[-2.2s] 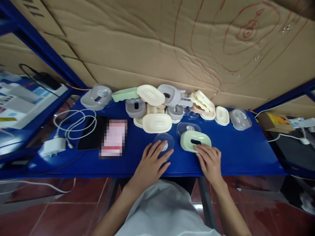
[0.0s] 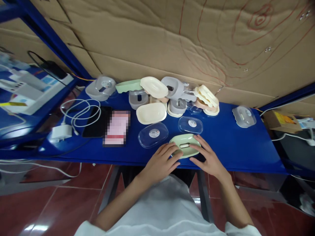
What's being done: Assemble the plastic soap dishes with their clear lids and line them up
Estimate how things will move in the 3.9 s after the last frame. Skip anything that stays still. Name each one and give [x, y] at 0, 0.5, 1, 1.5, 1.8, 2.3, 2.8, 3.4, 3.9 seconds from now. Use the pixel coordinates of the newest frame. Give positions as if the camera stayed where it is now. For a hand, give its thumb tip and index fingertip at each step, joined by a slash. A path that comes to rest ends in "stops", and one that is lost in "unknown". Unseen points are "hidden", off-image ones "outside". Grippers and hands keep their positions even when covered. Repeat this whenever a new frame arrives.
green soap dish: [186, 146] [184, 144] [178, 143] [178, 143] [178, 144] [227, 130] [231, 127] stops
clear lid with sticker: [153, 134] [154, 133] [177, 140] [178, 141] [178, 142] [228, 128] [232, 126] stops
clear lid with sticker: [190, 125] [190, 125] [190, 125] [190, 125] [190, 125] [190, 125] [192, 126] [203, 126] hidden
cream oval tray: [152, 113] [152, 113] [152, 113] [152, 113] [152, 113] [164, 135] [166, 139] [166, 137] [167, 140]
gray soap dish: [177, 106] [177, 106] [177, 106] [177, 106] [177, 106] [177, 106] [177, 106] [176, 107] [179, 120]
left hand: [179, 160]/[182, 154] [152, 146]/[154, 136] [171, 155]/[176, 148] [172, 154]/[175, 148] [172, 156]/[174, 150] [160, 146]/[166, 143] [161, 148]/[162, 148] [161, 147]/[162, 146] [161, 150]/[163, 148]
right hand: [191, 157]/[188, 145] [190, 156]/[188, 144] [183, 155]/[184, 141] [186, 155]/[185, 143] [186, 157]/[183, 147] [218, 142]/[229, 131] [195, 138]/[194, 130] [177, 113]/[178, 108] [189, 136]/[187, 130]

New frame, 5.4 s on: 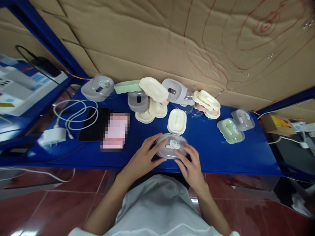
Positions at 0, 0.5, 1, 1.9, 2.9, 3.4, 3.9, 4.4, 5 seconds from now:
clear lid with sticker: [172, 145] [171, 144] [220, 160] [257, 146] stops
gray soap dish: [171, 147] [171, 146] [218, 161] [256, 148] stops
cream oval tray: [177, 121] [177, 121] [177, 121] [176, 128] [178, 133] [170, 126] [174, 124] [171, 124] [171, 124]
cream oval tray: [209, 100] [209, 100] [209, 100] [206, 97] [174, 124] [181, 147] [174, 150] hidden hidden
gray soap dish: [174, 90] [174, 90] [174, 90] [174, 90] [174, 90] [187, 101] [185, 140] [179, 150] [177, 148]
left hand: [164, 158]/[167, 140] [164, 157]/[165, 140] [166, 157]/[169, 141] [169, 139]/[169, 137] [166, 134]/[171, 134] [174, 155]/[180, 154] [168, 129]/[171, 122] [171, 162]/[175, 154] [172, 159]/[169, 152]
right hand: [180, 161]/[176, 151] [179, 160]/[173, 149] [217, 172]/[230, 163] [208, 108]/[210, 100] [180, 116]/[176, 108] [195, 120]/[193, 112] [193, 158]/[194, 151] [183, 164]/[180, 154] [187, 98]/[191, 88]

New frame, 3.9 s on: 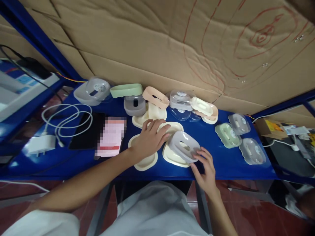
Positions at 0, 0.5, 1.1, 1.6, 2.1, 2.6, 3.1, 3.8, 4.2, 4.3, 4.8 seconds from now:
cream oval tray: [172, 129] [169, 130] [169, 130] [169, 130] [169, 130] [170, 130] [170, 129] [178, 144] [172, 135] stops
gray soap dish: [185, 146] [178, 156] [176, 154] [179, 151] [177, 151] [243, 134] [246, 132] [250, 129] stops
clear lid with sticker: [181, 97] [181, 97] [181, 98] [179, 149] [178, 149] [245, 132] [247, 130] [251, 128] stops
cream oval tray: [202, 106] [202, 106] [202, 106] [202, 106] [202, 106] [202, 106] [202, 106] [204, 107] [194, 121] [191, 127] [197, 135]
left hand: [166, 135]/[169, 128] [170, 169]/[173, 161] [171, 166]/[168, 159] [170, 164]/[174, 147] [168, 163]/[169, 152] [168, 148]/[169, 140] [166, 147]/[168, 140] [167, 149]/[171, 149] [163, 143]/[164, 144] [163, 142]/[164, 143] [164, 142]/[163, 141]
right hand: [193, 164]/[193, 157] [182, 170]/[179, 160] [185, 103]/[190, 92] [188, 163]/[190, 151] [184, 163]/[184, 150] [233, 141]/[252, 135] unknown

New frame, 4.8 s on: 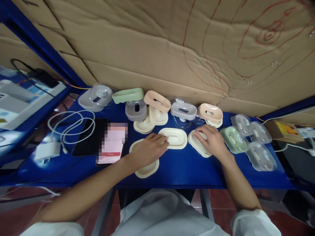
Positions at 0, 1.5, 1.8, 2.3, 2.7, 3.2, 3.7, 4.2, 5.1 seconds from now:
gray soap dish: [184, 110] [174, 138] [173, 139] [172, 143] [171, 139] [171, 136] [169, 134] [170, 136] [179, 134]
clear lid with sticker: [183, 122] [183, 122] [183, 122] [183, 123] [171, 136] [172, 134] [170, 132] [171, 134] [180, 132]
cream oval tray: [200, 143] [198, 144] [197, 145] [205, 153] stops
left hand: [165, 148]/[165, 147] [166, 148]/[168, 144] [164, 149]/[166, 146] [166, 152]/[166, 148] [165, 144]/[172, 133] [164, 143]/[170, 136] [163, 142]/[170, 130] [164, 142]/[170, 128] [168, 142]/[171, 126]
right hand: [194, 134]/[195, 133] [191, 147]/[191, 128] [190, 137]/[188, 125] [186, 129]/[189, 123] [182, 146]/[177, 138] [177, 147]/[172, 142] [177, 147]/[172, 134] [177, 147]/[170, 135] [186, 142]/[183, 127]

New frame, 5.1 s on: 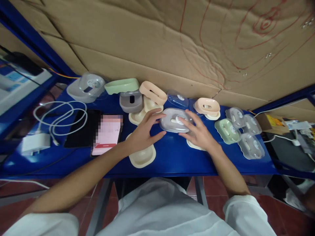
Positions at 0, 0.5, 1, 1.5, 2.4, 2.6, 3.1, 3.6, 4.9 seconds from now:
cream oval tray: [142, 153] [142, 153] [141, 154] [149, 142] [163, 145] [161, 148] stops
gray soap dish: [175, 121] [256, 122] [245, 117] stops
clear lid with sticker: [176, 119] [258, 120] [246, 115] stops
cream oval tray: [197, 142] [197, 142] [197, 142] [196, 138] [174, 125] [174, 125] [174, 125] hidden hidden
peach soap dish: [207, 106] [207, 106] [207, 106] [207, 106] [189, 116] [177, 121] [172, 122] [169, 123] [168, 124]
cream oval tray: [213, 116] [213, 116] [213, 116] [213, 116] [203, 117] [194, 128] stops
left hand: [165, 132]/[167, 117] [168, 144]/[171, 141] [158, 140]/[159, 142] [141, 151]/[157, 149] [166, 143]/[171, 135] [163, 135]/[171, 127] [160, 128]/[162, 126] [156, 129]/[161, 126] [158, 130]/[160, 128]
right hand: [181, 133]/[179, 117] [249, 127]/[267, 121] [238, 121]/[255, 112] [197, 143]/[194, 133] [185, 125]/[183, 117] [173, 135]/[169, 125] [178, 135]/[178, 116] [181, 134]/[176, 120] [182, 108]/[182, 99]

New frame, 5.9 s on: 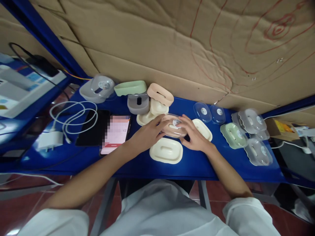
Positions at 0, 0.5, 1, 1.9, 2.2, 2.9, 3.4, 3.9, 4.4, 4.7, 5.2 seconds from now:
cream oval tray: [166, 150] [166, 150] [166, 150] [171, 148] [177, 143] [182, 135] [183, 136] [182, 137] [180, 138] hidden hidden
peach soap dish: [174, 127] [173, 127] [232, 130] [242, 135] stops
cream oval tray: [203, 130] [203, 130] [203, 130] [200, 130] [190, 120] [203, 122] [203, 122] [211, 115] [188, 114] stops
clear lid with sticker: [174, 124] [174, 125] [233, 128] [244, 134] stops
peach soap dish: [160, 94] [160, 94] [160, 94] [160, 94] [160, 94] [162, 95] [178, 117] [187, 122] [178, 121] [176, 133] [177, 132]
left hand: [164, 131]/[171, 120] [163, 131]/[170, 121] [169, 138]/[174, 132] [170, 159]/[172, 149] [169, 137]/[176, 128] [157, 110]/[166, 100] [171, 132]/[171, 129] [178, 132]/[181, 128] [174, 132]/[178, 127] [172, 143]/[178, 137] [170, 141]/[173, 140]
right hand: [179, 139]/[176, 125] [175, 139]/[170, 123] [226, 139]/[239, 127] [195, 138]/[193, 131] [189, 131]/[182, 124] [189, 132]/[186, 123] [191, 129]/[189, 124] [211, 124]/[211, 118] [182, 146]/[178, 143] [180, 146]/[176, 136] [199, 122]/[203, 113]

